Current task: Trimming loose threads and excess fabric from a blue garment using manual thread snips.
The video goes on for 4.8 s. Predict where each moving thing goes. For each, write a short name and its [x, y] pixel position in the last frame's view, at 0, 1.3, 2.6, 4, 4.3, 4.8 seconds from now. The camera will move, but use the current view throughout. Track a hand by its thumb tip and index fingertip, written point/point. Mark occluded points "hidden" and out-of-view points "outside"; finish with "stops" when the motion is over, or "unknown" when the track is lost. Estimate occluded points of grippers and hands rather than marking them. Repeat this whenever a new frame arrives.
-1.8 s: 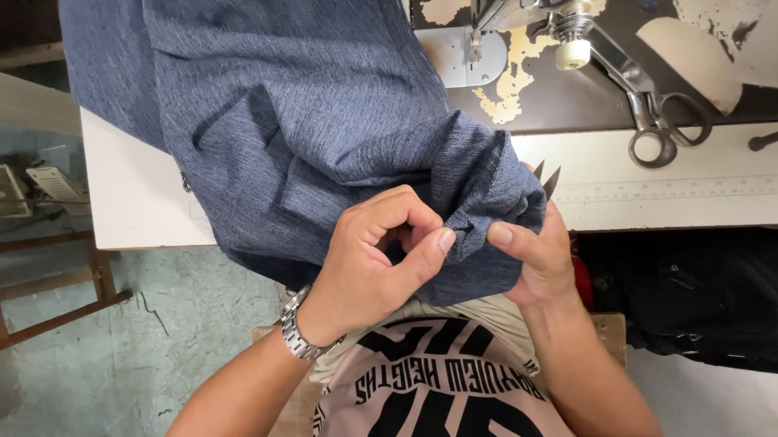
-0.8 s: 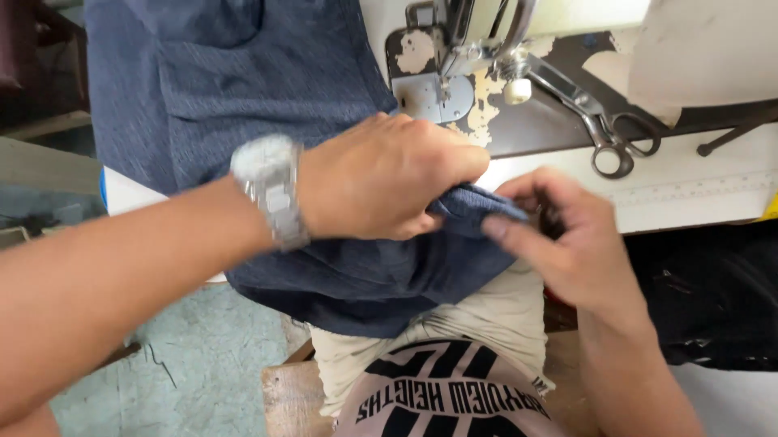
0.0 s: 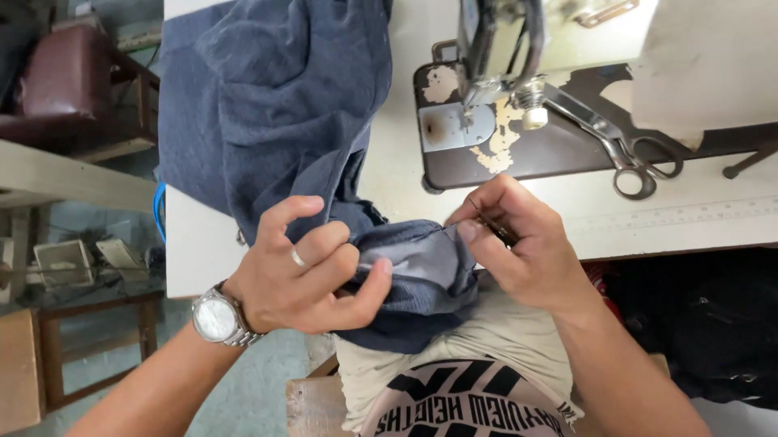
blue denim garment: [298, 152] [318, 179] [315, 173] [318, 158] [299, 127] [318, 195]
small dark thread snips: [496, 229] [481, 250] [482, 281] [484, 290] [518, 278] [553, 322]
left hand: [371, 268]/[384, 267] [403, 266]/[363, 239] [430, 265]/[423, 268] [433, 247]/[405, 249] [362, 179]/[366, 221] [431, 268]/[426, 259]
right hand: [466, 223]/[463, 222] [453, 253]/[451, 257] [439, 276]/[450, 269] [462, 271]/[464, 270] [484, 279]/[493, 266] [507, 325]/[519, 315]

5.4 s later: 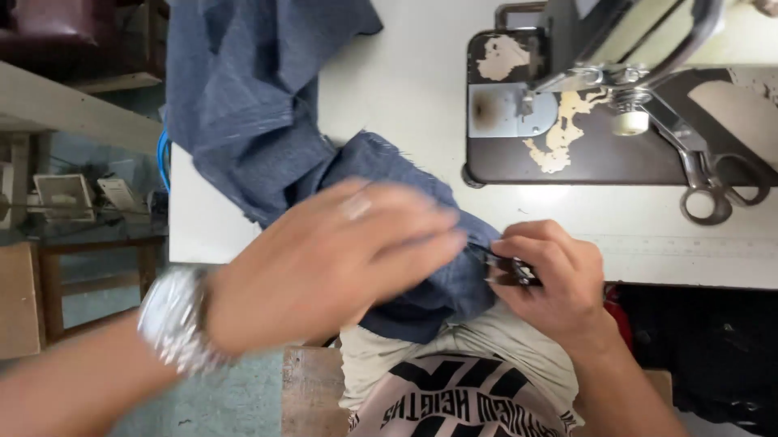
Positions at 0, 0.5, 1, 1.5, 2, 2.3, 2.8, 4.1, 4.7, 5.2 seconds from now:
blue denim garment: [286, 152] [309, 133] [321, 159] [326, 168] [343, 154] [348, 158] [353, 155] [342, 169] [358, 163] [356, 165]
small dark thread snips: [513, 271] [543, 267] [517, 310] [544, 278] [599, 301] [559, 314] [551, 311] [600, 299] [557, 315] [557, 316]
left hand: [400, 247]/[454, 234] [402, 224]/[400, 234] [435, 292]/[440, 281] [488, 282]/[479, 252] [503, 266]/[496, 259] [508, 278]/[493, 262] [503, 281]/[493, 258] [502, 288]/[488, 266] [513, 285]/[497, 271] [512, 292]/[501, 299]
right hand: [489, 261]/[500, 243] [513, 249]/[519, 245] [508, 280]/[505, 276] [498, 288]/[493, 263] [572, 292]/[550, 262] [529, 302]/[526, 296] [523, 298]/[520, 298] [556, 283]/[571, 292] [529, 303]/[531, 306] [529, 303]/[528, 308]

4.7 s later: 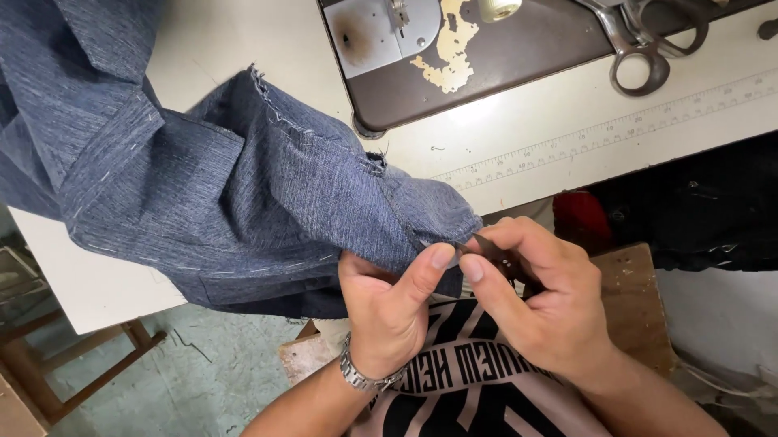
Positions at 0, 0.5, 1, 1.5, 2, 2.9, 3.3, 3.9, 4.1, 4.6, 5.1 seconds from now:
blue denim garment: [207, 170] [211, 170] [214, 171] [216, 171] [215, 169] [217, 180] [216, 188] [181, 194] [190, 177] [183, 180] [189, 174]
small dark thread snips: [503, 263] [503, 264] [498, 264] [495, 269] [491, 268] [512, 256] [545, 248] [555, 259] [511, 217] [489, 185] [493, 239]
left hand: [447, 246]/[426, 234] [450, 252]/[443, 261] [449, 252]/[429, 239] [449, 250]/[440, 249] [448, 255]/[431, 243] [444, 272]/[414, 242] [413, 257]/[390, 230] [400, 270]/[388, 242] [410, 249]/[391, 215] [422, 256]/[407, 241] [420, 253]/[400, 208]
right hand: [469, 261]/[474, 261] [468, 261]/[472, 264] [466, 261]/[469, 266] [465, 263]/[467, 258] [466, 263]/[467, 256] [489, 268]/[493, 258] [489, 247]/[498, 247] [487, 298]/[480, 243] [459, 232]/[462, 239] [439, 206]/[444, 210] [450, 253]/[448, 229]

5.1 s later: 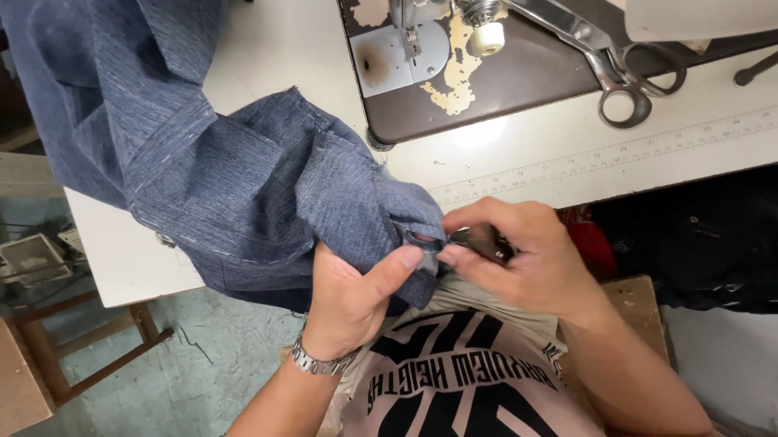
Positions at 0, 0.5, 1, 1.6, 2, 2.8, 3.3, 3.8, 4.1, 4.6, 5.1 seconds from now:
blue denim garment: [225, 164] [240, 160] [230, 156] [232, 160] [225, 167] [227, 162] [230, 165] [234, 166] [240, 163] [242, 164] [240, 179]
small dark thread snips: [484, 244] [486, 258] [491, 264] [496, 259] [474, 270] [478, 267] [503, 259] [486, 285] [509, 275] [563, 225] [495, 311]
left hand: [415, 248]/[401, 209] [394, 373]/[413, 341] [430, 248]/[420, 253] [428, 258]/[421, 267] [411, 270]/[414, 270] [419, 287]/[420, 281] [423, 264]/[425, 264] [426, 298]/[425, 298] [440, 301]/[442, 299] [428, 286]/[437, 287] [430, 295]/[427, 290]
right hand: [444, 254]/[444, 233] [445, 250]/[450, 243] [444, 252]/[460, 244] [449, 285]/[445, 240] [437, 272]/[438, 253] [477, 276]/[458, 262] [457, 294]/[448, 253] [454, 283]/[453, 271] [480, 283]/[476, 277] [517, 247]/[535, 259] [448, 282]/[450, 275]

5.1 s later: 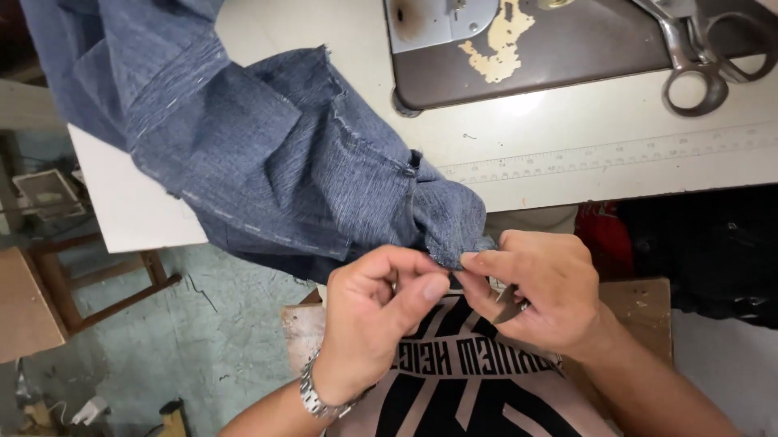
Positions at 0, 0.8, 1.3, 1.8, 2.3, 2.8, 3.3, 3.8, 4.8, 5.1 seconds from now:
blue denim garment: [249, 134] [252, 137] [252, 135] [249, 134] [214, 83] [225, 69] [229, 59] [231, 55] [237, 52] [238, 54]
small dark thread snips: [509, 305] [498, 269] [536, 278] [528, 263] [508, 93] [511, 113] [512, 127] [508, 128] [502, 129] [506, 139]
left hand: [442, 280]/[438, 274] [462, 279]/[455, 280] [458, 267]/[451, 271] [452, 255]/[449, 260] [432, 80]/[428, 85] [448, 101]/[445, 104] [450, 107]/[445, 111] [450, 111]/[445, 118] [452, 111]/[441, 125] [454, 113]/[445, 127]
right hand: [462, 267]/[465, 261] [484, 286]/[493, 273] [499, 297]/[508, 285] [486, 273]/[494, 268] [470, 103]/[476, 76] [469, 113]/[488, 105] [475, 129]/[486, 111] [474, 127]/[477, 117] [474, 124]/[476, 119] [476, 136]/[482, 124]

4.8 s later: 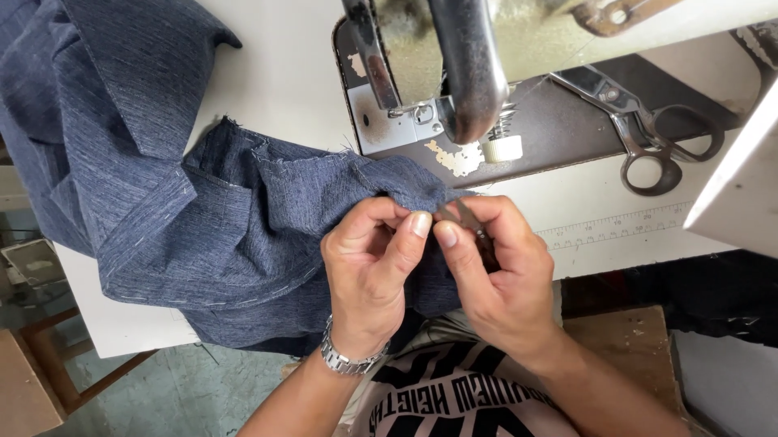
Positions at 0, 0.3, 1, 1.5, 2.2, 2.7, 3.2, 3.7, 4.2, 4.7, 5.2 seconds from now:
small dark thread snips: [472, 232] [477, 240] [475, 239] [474, 243] [475, 244] [464, 242] [470, 246] [469, 244] [452, 237] [458, 245] [460, 243]
right hand: [444, 230]/[447, 221] [448, 239]/[452, 224] [447, 238]/[449, 226] [450, 242]/[457, 232] [447, 243]/[450, 234] [444, 242]/[449, 236] [448, 247]/[448, 237] [447, 243]/[444, 240] [443, 234]/[436, 233] [445, 242]/[436, 243] [439, 245]/[443, 241]

